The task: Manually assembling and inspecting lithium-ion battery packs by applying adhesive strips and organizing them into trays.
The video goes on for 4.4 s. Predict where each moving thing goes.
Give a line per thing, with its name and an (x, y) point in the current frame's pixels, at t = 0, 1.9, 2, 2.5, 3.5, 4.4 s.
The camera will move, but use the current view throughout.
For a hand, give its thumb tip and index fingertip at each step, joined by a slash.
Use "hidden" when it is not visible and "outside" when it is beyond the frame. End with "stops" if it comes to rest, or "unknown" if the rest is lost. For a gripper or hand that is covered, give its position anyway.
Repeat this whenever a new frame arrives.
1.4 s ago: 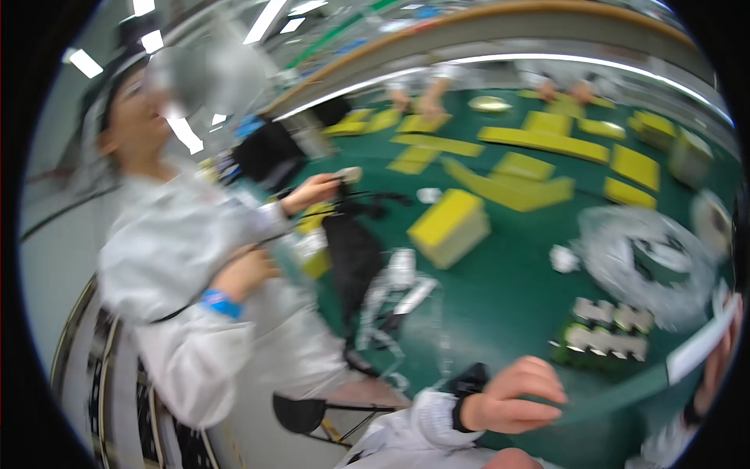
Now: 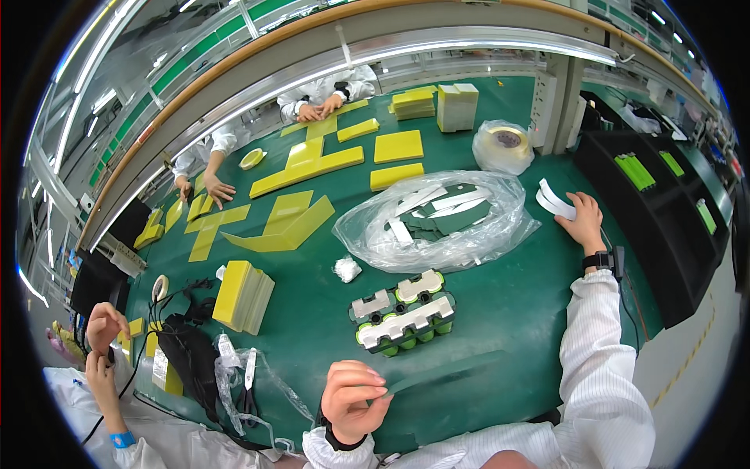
dark green adhesive strip: (448, 372) (419, 343) (418, 335) (413, 323) stops
left hand: (394, 390)/(377, 390) (365, 363)/(363, 362) (366, 356)/(363, 355) (365, 345)/(363, 341) stops
right hand: (561, 220)/(571, 195) (471, 325)/(475, 322) (471, 318)/(473, 317) (467, 305)/(470, 304) (467, 297)/(467, 295) (464, 299)/(463, 297)

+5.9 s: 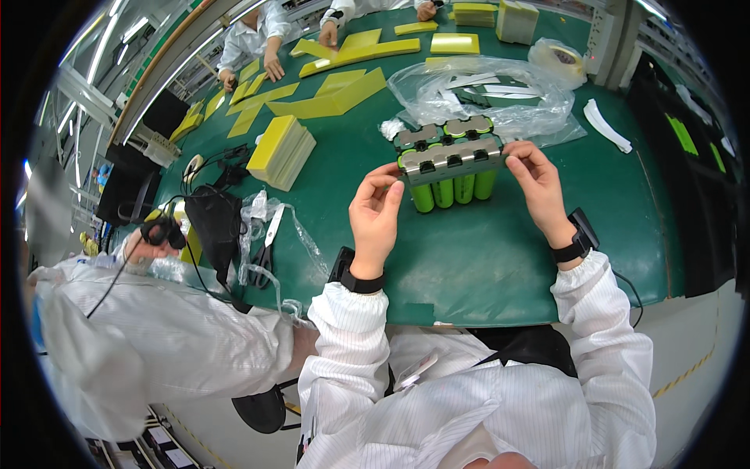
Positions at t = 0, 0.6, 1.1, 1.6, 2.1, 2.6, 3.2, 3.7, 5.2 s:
dark green adhesive strip: (454, 172) (452, 171) (463, 172) (458, 167) (459, 167) (457, 168) (449, 170) (452, 173) (434, 176)
left hand: (400, 185)/(400, 181) (399, 180)/(397, 177) (411, 177)/(411, 176) (407, 172)/(394, 153) (398, 168)/(407, 147) (399, 167)/(406, 146) (383, 167)/(397, 146) (435, 181)/(407, 130) (366, 170)/(393, 152)
right hand: (511, 160)/(510, 160) (508, 159)/(507, 159) (513, 158)/(512, 151) (510, 149)/(492, 131) (512, 145)/(489, 131) (505, 152)/(489, 135) (507, 153)/(489, 137) (469, 179)/(472, 119) (470, 207)/(494, 159)

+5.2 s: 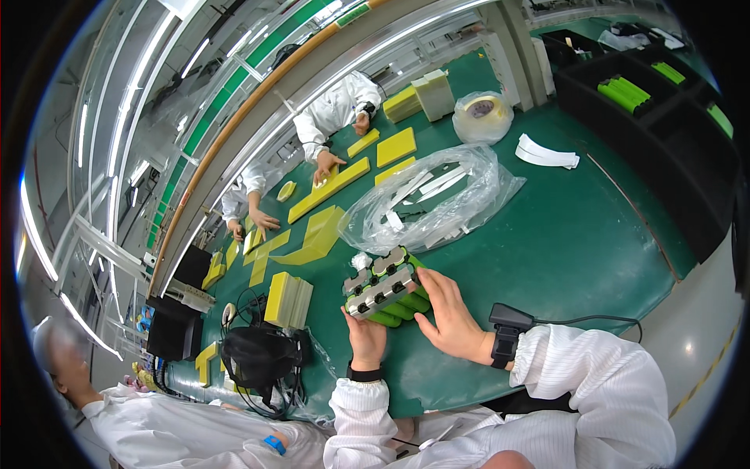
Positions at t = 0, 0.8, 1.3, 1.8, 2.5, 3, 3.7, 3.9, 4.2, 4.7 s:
green-cell battery pack: (387, 288) (396, 284) (412, 274) (387, 289) (393, 286) (393, 288) (412, 274) (408, 275) (399, 280) (401, 280)
dark green adhesive strip: (389, 299) (401, 292) (415, 278) (391, 294) (394, 294) (396, 295) (417, 280) (412, 279) (404, 284) (405, 283)
left hand: (342, 308)/(359, 285) (360, 308)/(355, 286) (367, 307)/(364, 285) (349, 313)/(348, 289) (353, 311)/(351, 290) (355, 309)/(355, 288) (370, 300)/(369, 279) (365, 293)/(364, 272) (397, 290)/(359, 261) (398, 295)/(365, 263)
right hand: (422, 315)/(423, 271) (450, 275)/(418, 240) (469, 273)/(453, 245) (435, 286)/(420, 244) (437, 282)/(421, 249) (427, 266)/(419, 249) (452, 253)/(442, 235) (449, 242)/(433, 225) (414, 278)/(404, 226) (419, 280)/(411, 230)

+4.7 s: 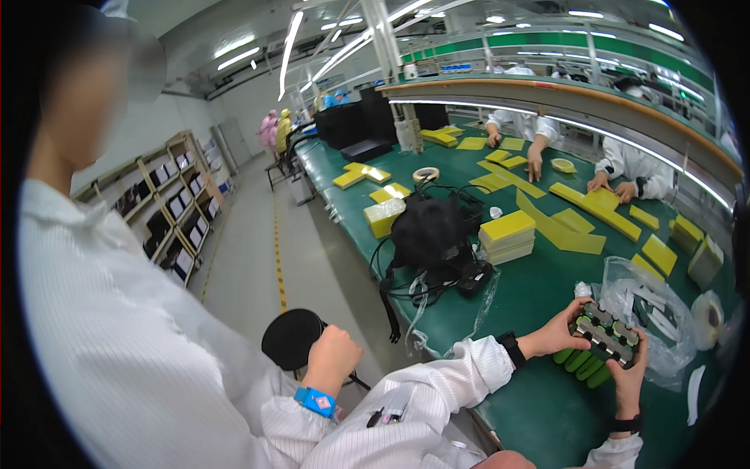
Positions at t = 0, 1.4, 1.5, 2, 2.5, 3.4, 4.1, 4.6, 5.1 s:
green-cell battery pack: (600, 342) (604, 348) (606, 347) (611, 361) (611, 370) (602, 367) (604, 370) (604, 368) (615, 370)
dark green adhesive strip: (599, 347) (601, 364) (604, 361) (618, 378) (619, 387) (607, 381) (610, 387) (610, 386) (615, 390)
left hand: (589, 348)/(597, 300) (568, 357)/(584, 327) (570, 357)/(587, 326) (575, 389)/(583, 349) (583, 398)/(588, 351) (585, 388)/(582, 347) (585, 390)/(581, 357) (584, 392)/(583, 357) (587, 383)/(598, 341)
right hand: (611, 360)/(637, 326) (597, 387)/(608, 372) (602, 384)/(611, 371) (607, 389)/(615, 378) (601, 396)/(617, 375) (600, 399)/(615, 383) (600, 421)/(614, 406) (598, 418)/(611, 404) (609, 413)/(629, 396)

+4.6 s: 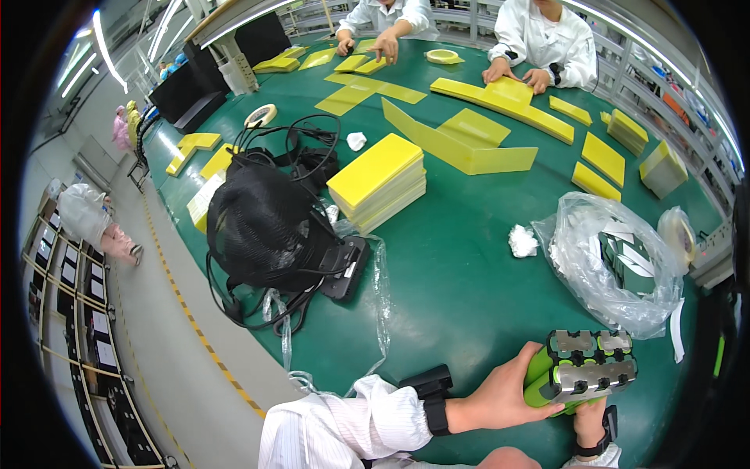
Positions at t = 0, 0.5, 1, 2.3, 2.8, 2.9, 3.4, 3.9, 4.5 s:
green-cell battery pack: (580, 369) (592, 335) (596, 312) (569, 344) stops
dark green adhesive strip: (592, 393) (592, 365) (601, 331) (595, 366) hidden hidden hidden hidden hidden
black-handled scissors: hidden hidden hidden (350, 315) (424, 315) (431, 292) (524, 100) (542, 113) (372, 36)
left hand: (558, 405)/(545, 350) (558, 384)/(564, 323) (425, 389)/(412, 336) (287, 273)/(284, 232) (293, 279)/(286, 228) (293, 290)/(280, 231) (456, 295)/(445, 288) (458, 300)/(446, 293) (448, 299)/(437, 291)
right hand: (578, 407)/(587, 371) (583, 368)/(602, 343) (597, 369)/(613, 351) (373, 366)/(373, 352) (488, 335)/(479, 345) (531, 312)/(513, 331) (547, 80)/(540, 93) (559, 97)/(554, 108) (547, 91)/(540, 83)

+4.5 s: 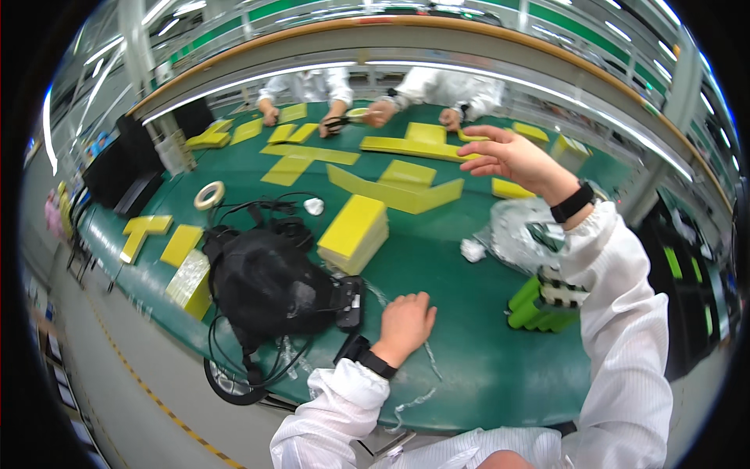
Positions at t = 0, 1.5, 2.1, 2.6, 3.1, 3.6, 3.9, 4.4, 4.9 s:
green-cell battery pack: (546, 301) (537, 300) (631, 319) (730, 313) (704, 320) (693, 322) (692, 320) hidden hidden
dark green adhesive strip: hidden (540, 281) (631, 296) (711, 296) hidden hidden hidden hidden hidden
left hand: (433, 310)/(422, 307) (505, 299)/(508, 294) (626, 336)/(612, 313) (582, 360)/(589, 337) (582, 361)/(588, 343) stops
right hand: (474, 144)/(465, 136) (576, 331)/(572, 297) (631, 348)/(628, 323) (716, 335)/(715, 325) (699, 326)/(696, 335) (688, 331)/(684, 336) (687, 329)/(683, 328) (721, 284)/(727, 274) (669, 256)/(673, 264)

